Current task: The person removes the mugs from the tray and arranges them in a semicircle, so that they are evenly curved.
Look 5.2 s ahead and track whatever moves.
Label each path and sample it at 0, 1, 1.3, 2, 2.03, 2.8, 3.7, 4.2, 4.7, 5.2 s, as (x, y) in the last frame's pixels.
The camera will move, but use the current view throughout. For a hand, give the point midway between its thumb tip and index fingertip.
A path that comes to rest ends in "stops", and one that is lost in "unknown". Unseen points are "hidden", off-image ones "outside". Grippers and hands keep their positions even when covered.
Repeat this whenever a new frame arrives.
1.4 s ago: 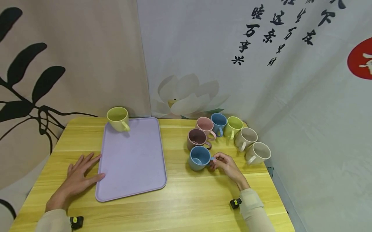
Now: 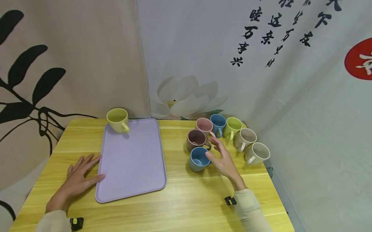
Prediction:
yellow-green mug: (118, 121) (118, 121) (118, 121) (118, 121) (118, 121) (118, 121) (122, 126) (125, 134) (135, 143) (151, 158)
right hand: (205, 145) (155, 143) (147, 140) (130, 135) (129, 135) (121, 133) (124, 136) (131, 142) (143, 152) (163, 166)

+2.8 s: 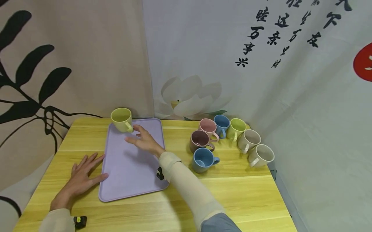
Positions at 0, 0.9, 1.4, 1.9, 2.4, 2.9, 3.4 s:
yellow-green mug: (122, 120) (126, 126) (129, 133) (139, 143) (155, 158) (178, 174) (200, 180)
right hand: (125, 132) (127, 135) (134, 142) (146, 152) (166, 166) (191, 177) (212, 180)

